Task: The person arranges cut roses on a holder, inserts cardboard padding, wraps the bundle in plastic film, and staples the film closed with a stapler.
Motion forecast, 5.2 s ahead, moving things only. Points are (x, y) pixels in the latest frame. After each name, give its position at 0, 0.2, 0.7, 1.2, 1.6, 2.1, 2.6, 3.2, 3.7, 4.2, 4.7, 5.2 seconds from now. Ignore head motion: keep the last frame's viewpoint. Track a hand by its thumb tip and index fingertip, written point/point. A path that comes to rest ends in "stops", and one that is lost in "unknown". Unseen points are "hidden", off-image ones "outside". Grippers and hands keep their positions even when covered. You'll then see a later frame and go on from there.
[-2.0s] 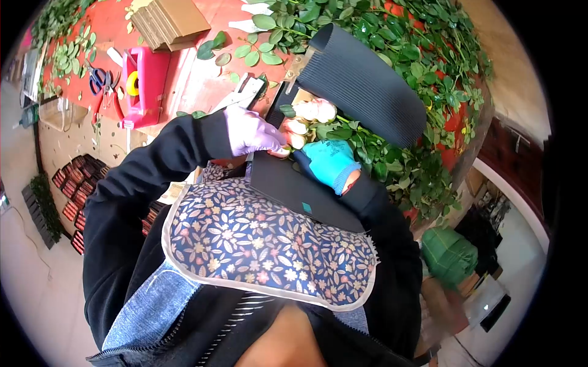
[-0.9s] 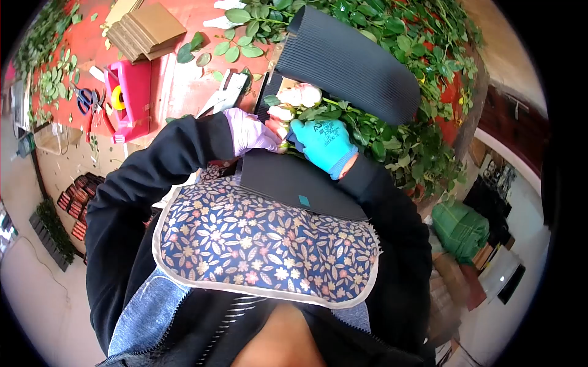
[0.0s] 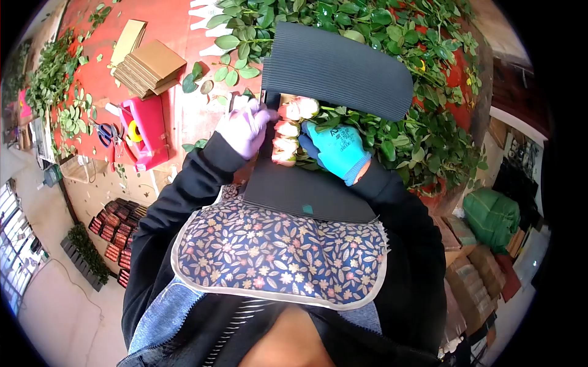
large pale pink rose: (304, 107) (304, 107) (304, 108) (300, 109) (309, 121) (309, 109) (307, 107) (301, 127) (329, 128) (287, 101) (292, 101) (297, 108)
pale pink rose: (290, 110) (290, 110) (290, 110) (290, 110) (291, 122) (290, 115) (285, 114) (285, 118) (290, 117) (286, 120) hidden hidden
left hand: (261, 127)/(274, 115) (269, 121)/(273, 109) (283, 144)/(291, 135) (280, 145)/(290, 136) (278, 147)/(284, 140) (279, 146)/(286, 135) (284, 142)/(296, 127) (284, 136)/(296, 117) (288, 143)/(295, 128) (279, 143)/(291, 128) (280, 145)/(291, 127) (283, 151)/(292, 133)
right hand: (303, 140)/(311, 135) (302, 138)/(311, 134) (309, 133)/(315, 126) (318, 115)/(323, 101) (329, 125)/(334, 115) (326, 117)/(336, 115) (323, 118)/(330, 111) (321, 138)/(325, 121) (350, 136)/(350, 123) (312, 104)/(313, 96) (316, 108)/(317, 103) (318, 121)/(320, 107)

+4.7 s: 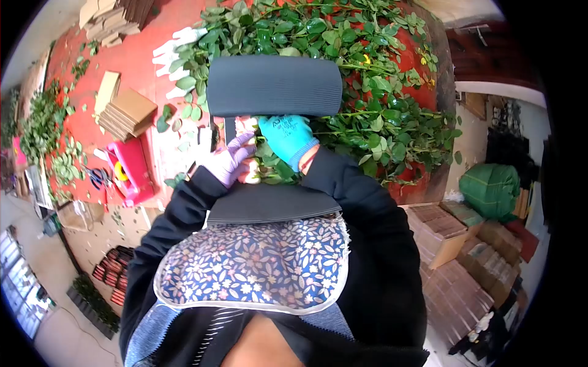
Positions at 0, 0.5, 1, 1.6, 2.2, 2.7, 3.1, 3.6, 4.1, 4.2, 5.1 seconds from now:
black corrugated wrapping sheet: (274, 87) (274, 87) (274, 87) (274, 87) (274, 87) (274, 87) (274, 87) (274, 87) (274, 87) (274, 87) (268, 46)
left hand: (245, 167)/(251, 149) (248, 172)/(251, 153) (251, 172)/(253, 153) (191, 156)/(188, 144) (236, 158)/(238, 150) (243, 147)/(245, 145) (242, 158)/(243, 153) (239, 159)/(247, 150) (247, 164)/(254, 151) (245, 163)/(256, 149) (231, 145)/(248, 127)
right hand: (272, 126)/(271, 122) (274, 138)/(273, 125) (271, 142)/(278, 129) (267, 135)/(269, 120) (267, 154)/(276, 146) (267, 167)/(271, 162) (261, 164)/(267, 155) (267, 147)/(276, 142) (267, 141)/(269, 134) (265, 137)/(267, 132) (407, 73)/(371, 37)

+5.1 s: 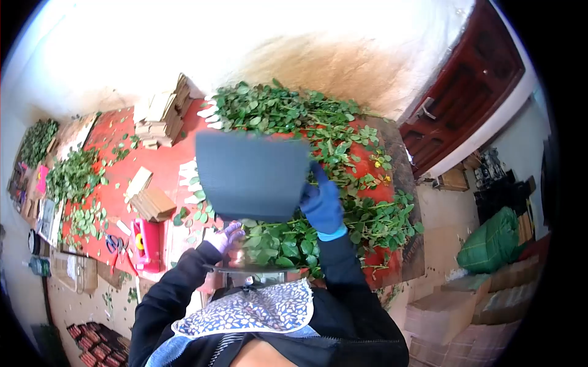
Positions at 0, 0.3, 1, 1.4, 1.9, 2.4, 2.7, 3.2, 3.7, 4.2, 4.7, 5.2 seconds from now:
black corrugated wrapping sheet: (253, 177) (248, 257) (257, 253) (272, 254) (267, 244) stops
brown cardboard pad: hidden hidden (151, 205) (238, 239) (238, 245) (240, 247) (241, 248) (245, 243) (248, 247) (246, 248) (245, 238) (243, 242)
leafy rose with white net sleeve: hidden hidden hidden hidden hidden hidden hidden hidden (248, 151) (247, 148) (272, 253) (280, 266)
left hand: (229, 244)/(242, 233) (228, 244)/(235, 233) (147, 199)/(136, 192) (233, 256)/(235, 248) (236, 264)/(225, 256) (238, 256)/(231, 238) (241, 258)/(235, 228) (243, 257)/(237, 226) (244, 260)/(237, 231) (243, 262)/(242, 237) (236, 247)/(241, 239) (238, 264)/(242, 236)
right hand: (328, 180)/(306, 164) (253, 233)/(245, 222) (253, 244)/(244, 236) (261, 264)/(256, 249) (248, 260)/(235, 238) (247, 262)/(241, 237) (248, 261)/(241, 235) (261, 276)/(248, 260) (273, 221)/(257, 210) (265, 145)/(259, 139) (302, 244)/(289, 233) (300, 268)/(302, 266)

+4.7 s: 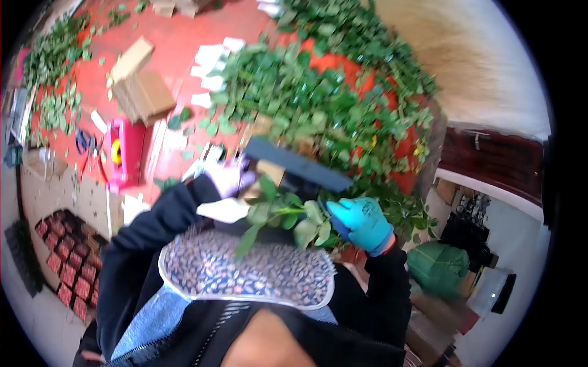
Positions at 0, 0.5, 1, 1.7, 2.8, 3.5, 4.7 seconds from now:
leafy rose with white net sleeve: (294, 213) (287, 218) (290, 226) (283, 226) stops
leafy rose with white net sleeve: hidden hidden (304, 70) (318, 62) (483, 80) (306, 200) (296, 220)
left hand: (248, 184)/(259, 176) (244, 208)/(261, 174) (244, 214)/(246, 197) (245, 217)/(244, 208) (249, 216)/(247, 207) (243, 213)/(240, 206) (247, 207)/(251, 205)
right hand: (336, 223)/(327, 203) (310, 232)/(312, 228) (324, 238)/(323, 230) (334, 81)/(337, 74) (466, 93)/(462, 75) (337, 225)/(331, 214) (264, 114)/(264, 100)

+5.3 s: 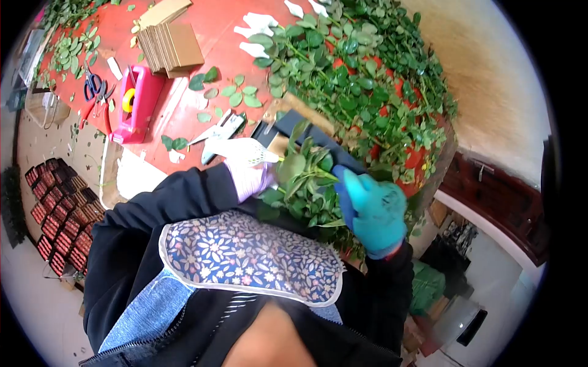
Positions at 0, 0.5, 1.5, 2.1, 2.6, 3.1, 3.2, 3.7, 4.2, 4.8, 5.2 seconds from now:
leafy rose with white net sleeve: (322, 174) (329, 179) (323, 203) stops
leafy rose with white net sleeve: hidden (325, 75) (366, 39) (360, 136) (318, 187) (329, 199) stops
leafy long-stemmed rose: hidden hidden hidden hidden hidden hidden hidden (334, 62) (334, 62) (328, 81) (401, 44)
white net bud sleeve: hidden hidden hidden hidden hidden hidden hidden (254, 24) (254, 24) (246, 40) outside
leafy rose with white net sleeve: hidden hidden hidden hidden (307, 90) (307, 90) (307, 90) (300, 108) (302, 99) stops
left hand: (272, 176)/(273, 173) (260, 181)/(264, 178) (268, 181)/(262, 180) (260, 178)/(267, 173) (257, 180)/(270, 174) (265, 182)/(272, 176) (265, 178)/(274, 174) (267, 191)/(275, 185) (263, 195)/(275, 184) (268, 194)/(277, 182) (270, 195)/(276, 184)
right hand: (346, 192)/(343, 171) (354, 200)/(353, 182) (363, 64)/(363, 57) (393, 176)/(398, 162) (332, 201)/(336, 198) (364, 190)/(371, 180) (374, 122)/(379, 102) (327, 125)/(324, 110) (337, 88)/(344, 85) (340, 91)/(344, 72) (414, 83)/(420, 63)

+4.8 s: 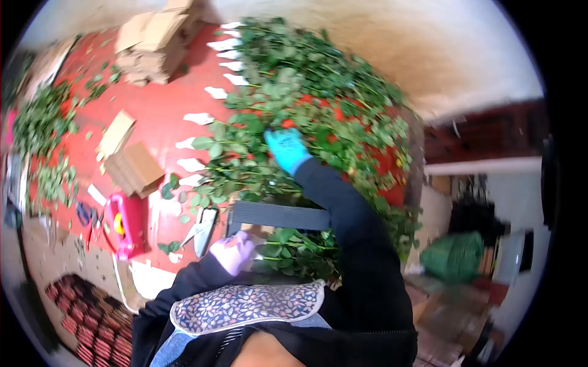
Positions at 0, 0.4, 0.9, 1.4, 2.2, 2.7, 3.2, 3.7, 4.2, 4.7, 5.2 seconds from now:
leafy long-stemmed rose: (262, 147) (286, 91) (305, 102) (292, 213) (294, 212) (265, 216) (270, 221) (270, 227) (268, 221) (266, 220) (262, 224)
white net bud sleeve: (187, 144) (190, 60) (210, 135) (235, 207) (243, 208) (238, 212) (247, 217) (243, 216) (226, 210) (207, 207) hidden
left hand: (248, 258)/(250, 247) (249, 258)/(249, 248) (243, 250)/(250, 236) (238, 246)/(243, 231) (238, 244)/(246, 219) (241, 244)/(247, 220) (242, 244)/(247, 222) (240, 226)/(240, 223) (223, 215)/(221, 211) (206, 208)/(203, 211) (230, 234)/(233, 227)
right hand: (276, 149)/(271, 132) (316, 112)/(311, 93) (331, 126)/(329, 104) (336, 237)/(329, 218) (326, 235)/(320, 216) (263, 220)/(262, 202) (268, 224)/(270, 215) (273, 228)/(271, 219) (270, 224)/(273, 220) (270, 222)/(271, 216) (267, 237)/(267, 227)

